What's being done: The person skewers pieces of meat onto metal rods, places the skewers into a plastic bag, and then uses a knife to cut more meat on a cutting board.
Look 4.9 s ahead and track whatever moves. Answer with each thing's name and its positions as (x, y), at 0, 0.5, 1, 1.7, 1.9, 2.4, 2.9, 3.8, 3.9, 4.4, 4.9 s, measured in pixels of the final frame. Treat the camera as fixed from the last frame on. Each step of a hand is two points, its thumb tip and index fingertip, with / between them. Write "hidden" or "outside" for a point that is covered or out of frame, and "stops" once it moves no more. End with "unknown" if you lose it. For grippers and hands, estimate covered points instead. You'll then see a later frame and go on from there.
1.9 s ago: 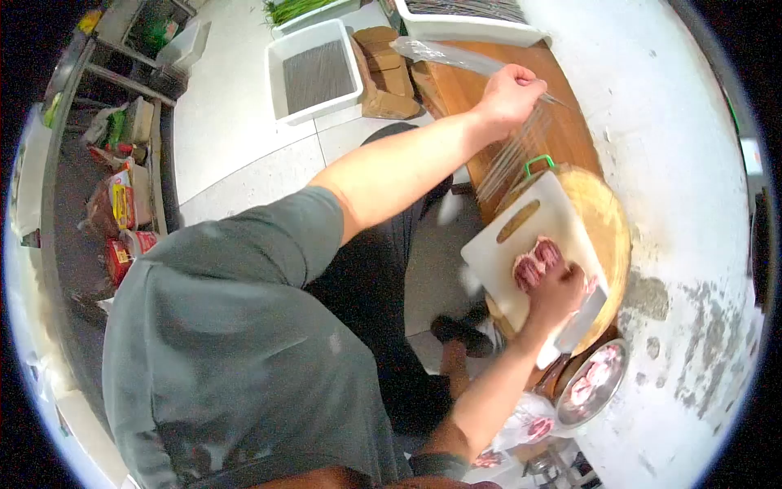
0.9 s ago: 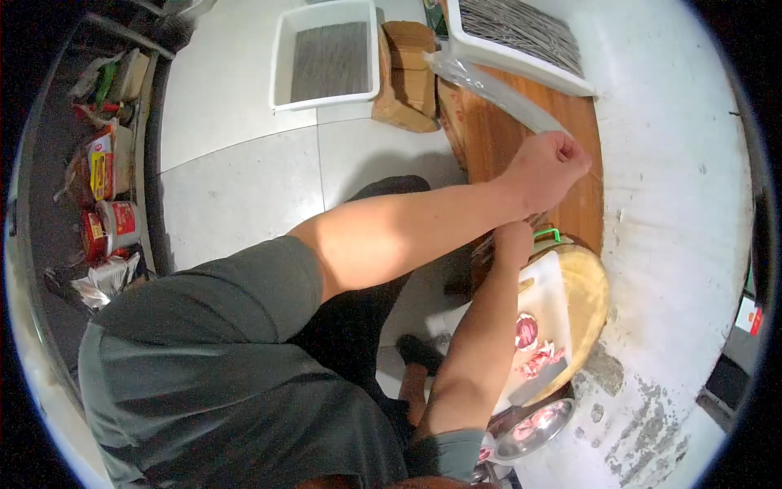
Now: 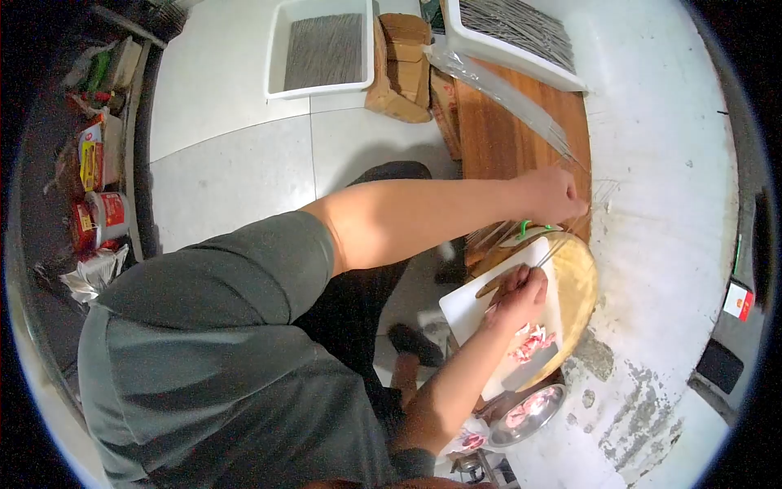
thin metal skewers: (556, 247) (571, 255) (550, 270) (515, 326) (504, 360) (470, 355) (454, 359) (459, 368) (462, 370) (461, 367) (473, 370)
left hand: (583, 211)/(561, 210) (586, 260)/(562, 287) (577, 269)/(562, 285) (547, 330)/(521, 342) (513, 374)/(490, 377) (474, 352)/(474, 341) (484, 336)/(496, 336) (485, 337)/(496, 335) (481, 340)/(497, 341) (493, 330)/(500, 328) (490, 335)/(499, 333)
right hand: (537, 267)/(529, 272) (527, 318)/(526, 320) outside/(518, 419) (481, 367)/(498, 361) (469, 379)/(469, 368) (441, 367)/(438, 365) (425, 373)/(423, 370) (428, 389)/(429, 387) (430, 390)/(429, 389) (429, 387)/(431, 384) (437, 389)/(440, 385)

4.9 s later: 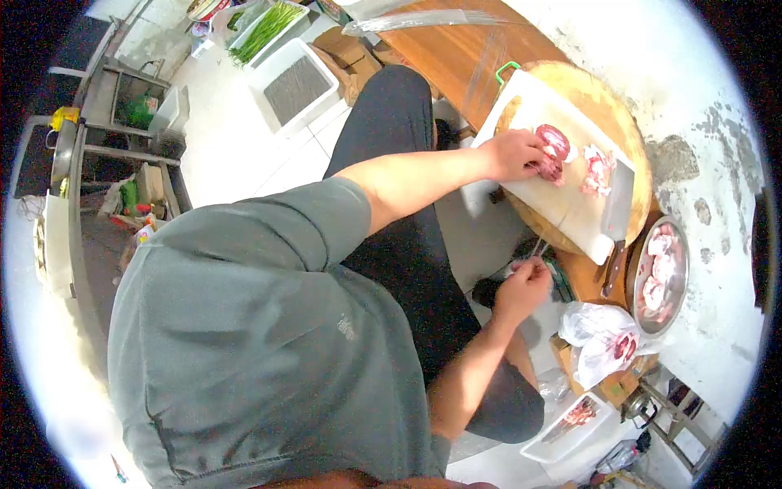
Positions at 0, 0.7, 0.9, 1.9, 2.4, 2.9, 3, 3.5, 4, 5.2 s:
thin metal skewers: (551, 218) (526, 223) (526, 221) (530, 214) (529, 214) (530, 214) (530, 213) (533, 208) (533, 206) (539, 202)
right hand: (530, 262)/(533, 261) (499, 268)/(503, 268) (496, 268)/(500, 269) (500, 262)/(502, 263) (499, 262)/(502, 262) (499, 261)/(501, 262) (501, 260)/(502, 262) (507, 252)/(509, 255) (506, 250)/(510, 250) (523, 240)/(524, 240)

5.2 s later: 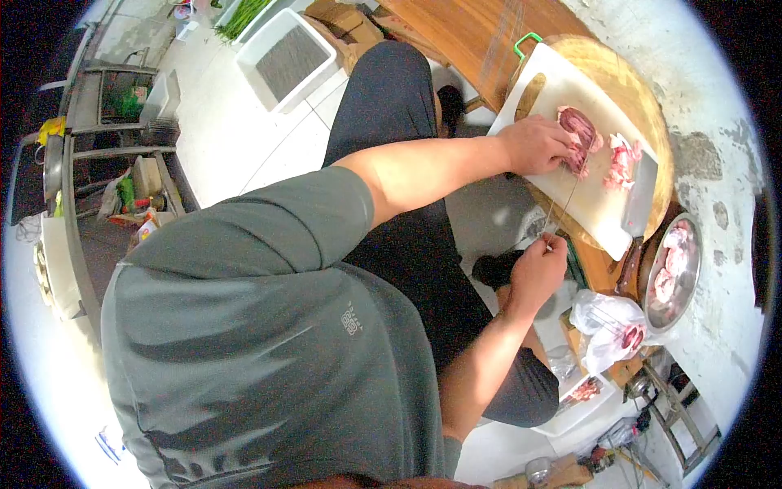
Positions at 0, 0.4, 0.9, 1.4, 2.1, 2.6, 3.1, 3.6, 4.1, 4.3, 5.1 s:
thin metal skewers: (562, 198) (561, 197) (558, 189) (559, 187) (563, 186) (570, 189) (568, 184) (562, 180) stops
left hand: (559, 162)/(569, 159) (560, 163)/(568, 160) (567, 148)/(570, 140) (566, 142)/(568, 137) (568, 125)/(573, 123) (571, 131)/(574, 124) (572, 129)/(573, 125) (575, 124)/(575, 116) (577, 123)/(577, 116) (575, 119)/(574, 116) (574, 116)/(575, 116)
right hand: (543, 239)/(544, 237) (539, 233)/(542, 231) (530, 230)/(533, 227) (533, 226)/(534, 224) (542, 230)/(544, 227) (554, 234)/(556, 231) (548, 221)/(549, 222) (538, 215)/(538, 215) (543, 202)/(542, 204) (534, 212)/(533, 214) (549, 197)/(545, 200)

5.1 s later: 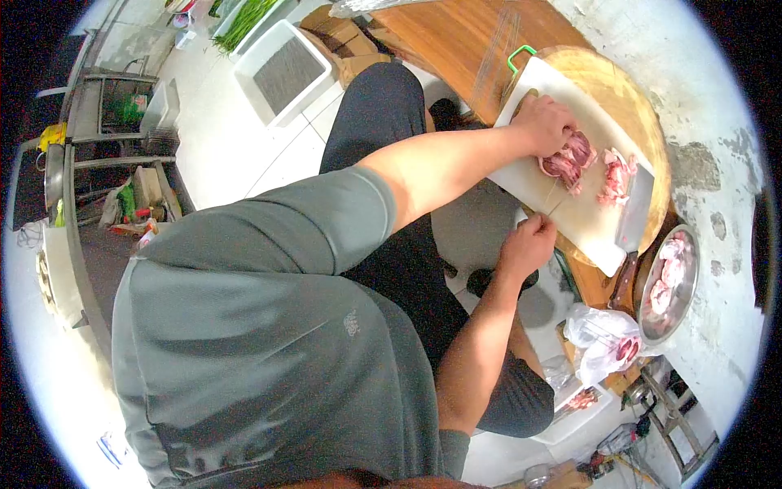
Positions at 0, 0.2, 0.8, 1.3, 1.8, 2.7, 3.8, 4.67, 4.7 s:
thin metal skewers: (556, 196) (557, 195) (558, 207) (550, 217) (546, 221) (539, 215) stops
left hand: (567, 132)/(569, 131) (566, 131)/(568, 131) (579, 154)/(577, 148) (579, 207)/(570, 211) (579, 202)/(563, 203) (559, 184)/(564, 177) stops
right hand: (540, 216)/(537, 219) (536, 222)/(532, 224) (550, 245)/(549, 242) (538, 251)/(534, 243) (538, 251)/(533, 250) (516, 272)/(519, 269) (519, 270)/(520, 263) stops

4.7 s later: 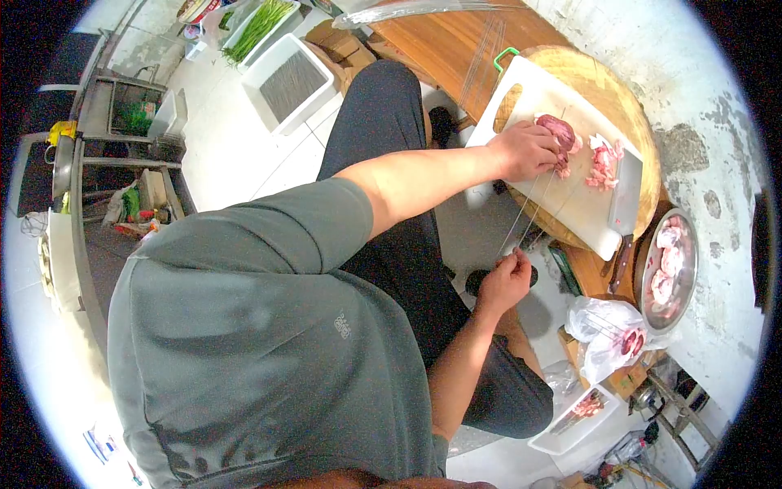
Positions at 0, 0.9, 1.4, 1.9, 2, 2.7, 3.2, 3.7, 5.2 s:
thin metal skewers: (532, 205) (533, 205) (536, 203) (536, 203) (537, 203) (538, 199) (538, 196) (539, 193) (543, 189)
left hand: (550, 168)/(554, 164) (552, 166)/(555, 163) (551, 167)/(554, 162) (552, 166)/(551, 163) (551, 166)/(551, 163) (552, 167)/(559, 160) (551, 165)/(556, 160) (552, 164)/(555, 160) (560, 134)/(559, 132)
right hand: (514, 255)/(517, 251) (516, 253)/(517, 250) (522, 248)/(525, 246) (526, 250)/(530, 245) (528, 249)/(532, 244) (533, 240)/(535, 237) (534, 233)/(537, 230) stops

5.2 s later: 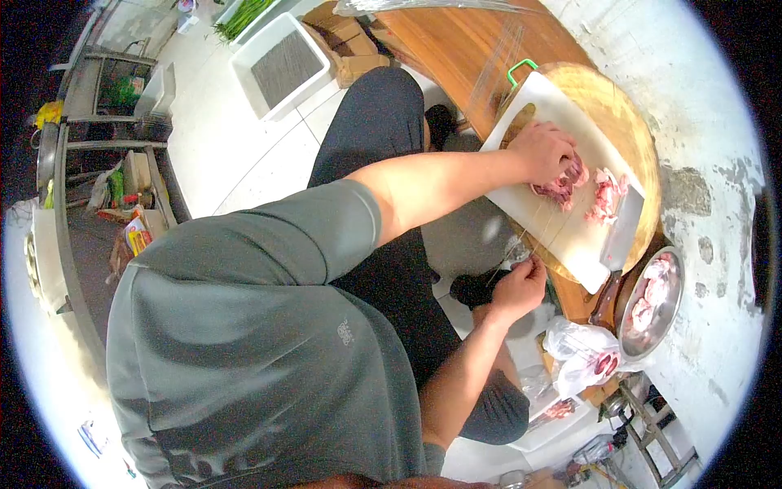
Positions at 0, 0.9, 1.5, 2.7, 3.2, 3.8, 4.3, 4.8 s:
thin metal skewers: (541, 220) (541, 217) (543, 218) (545, 209) (546, 208) (531, 223) (527, 233) (524, 234)
left hand: (567, 165)/(567, 161) (569, 157)/(569, 152) (567, 159)/(566, 154) (568, 152)/(570, 152) (565, 142)/(565, 140) (534, 183)/(541, 169) stops
right hand: (529, 260)/(533, 257) (525, 253)/(525, 250) (527, 252)/(528, 251) (533, 238)/(536, 234) (535, 232)/(538, 229) (499, 270)/(508, 266) (491, 277)/(501, 272) (484, 281)/(493, 274)

